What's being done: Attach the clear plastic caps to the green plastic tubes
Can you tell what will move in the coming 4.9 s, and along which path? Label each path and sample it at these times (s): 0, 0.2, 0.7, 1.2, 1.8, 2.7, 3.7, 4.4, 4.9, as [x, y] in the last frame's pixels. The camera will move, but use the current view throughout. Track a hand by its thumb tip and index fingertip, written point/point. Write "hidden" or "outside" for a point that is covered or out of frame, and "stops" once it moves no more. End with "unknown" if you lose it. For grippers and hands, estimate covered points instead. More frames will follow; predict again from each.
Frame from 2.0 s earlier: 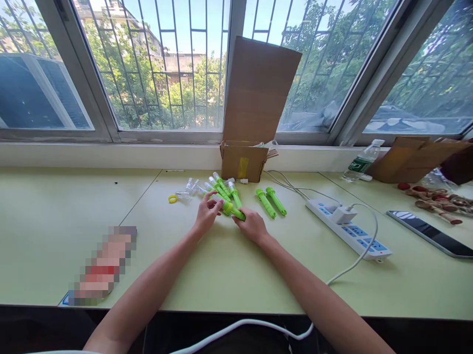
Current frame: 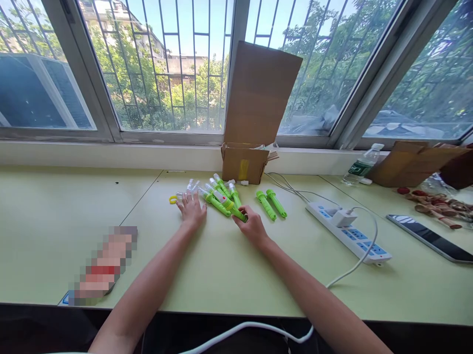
clear plastic cap: [180, 197] [181, 201] [188, 200] [190, 198] [194, 196] [213, 199] stops
left hand: [204, 204]/[198, 193] [205, 204]/[199, 194] [204, 205]/[202, 202] [211, 204]/[207, 197] [200, 193]/[194, 190] [218, 198]/[211, 194] [220, 200]/[215, 198] stops

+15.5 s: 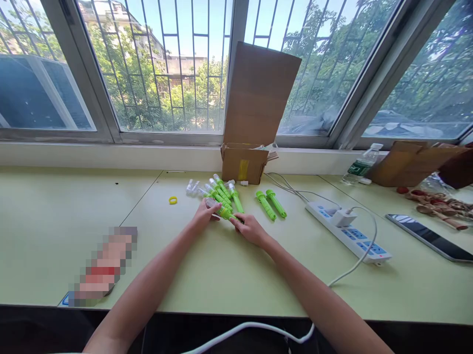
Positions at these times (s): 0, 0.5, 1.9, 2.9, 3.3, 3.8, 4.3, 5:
right hand: [231, 220]/[235, 229] [230, 221]/[230, 222] [231, 221]/[230, 219] [231, 221]/[231, 220] [231, 221]/[231, 221] [231, 221]/[231, 221] [234, 220]/[233, 213] [232, 221]/[231, 214]

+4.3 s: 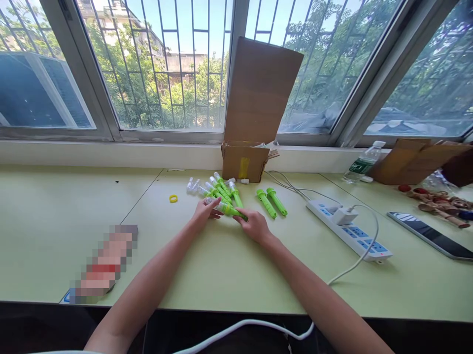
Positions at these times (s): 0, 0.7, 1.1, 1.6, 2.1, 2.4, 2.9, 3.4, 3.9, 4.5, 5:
left hand: [221, 200]/[219, 203] [217, 199]/[213, 208] [217, 200]/[213, 208] [220, 201]/[217, 206] [218, 200]/[212, 207] [217, 200]/[211, 206] [218, 201]/[212, 206] [220, 200]/[217, 204] [222, 203]/[217, 208] [223, 226]/[223, 223] [223, 222]/[226, 221]
right hand: [235, 218]/[233, 211] [233, 219]/[231, 212] [233, 218]/[231, 221] [235, 218]/[234, 211] [234, 219]/[232, 211] [231, 219]/[230, 217] [231, 220]/[230, 222] [237, 215]/[236, 207] [242, 213]/[236, 206] [242, 217]/[238, 214] [243, 226]/[244, 227]

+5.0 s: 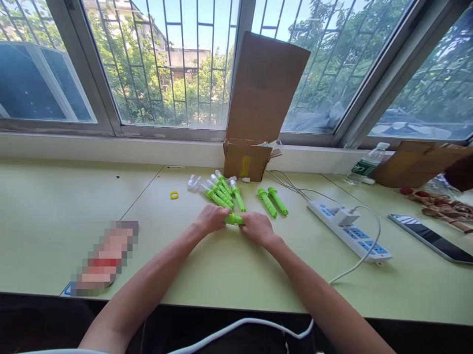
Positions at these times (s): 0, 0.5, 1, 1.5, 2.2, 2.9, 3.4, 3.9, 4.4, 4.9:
green plastic tube: [236, 218] [237, 215] [233, 209] [237, 214] [234, 213] [234, 216] [237, 218] stops
left hand: [223, 220]/[226, 219] [222, 217]/[224, 214] [222, 213]/[219, 210] [220, 213]/[223, 211] [219, 217]/[219, 213] [220, 223]/[220, 219] [220, 217]/[222, 214] [222, 221]/[223, 215] [224, 224]/[223, 222] [225, 222]/[224, 217]
right hand: [244, 224]/[245, 225] [243, 219]/[241, 216] [242, 212]/[241, 207] [246, 218]/[248, 219] [243, 215]/[242, 210] [244, 217]/[247, 218] [246, 223]/[249, 224] [246, 216]/[248, 217] [248, 212]/[247, 214] [250, 219]/[251, 219]

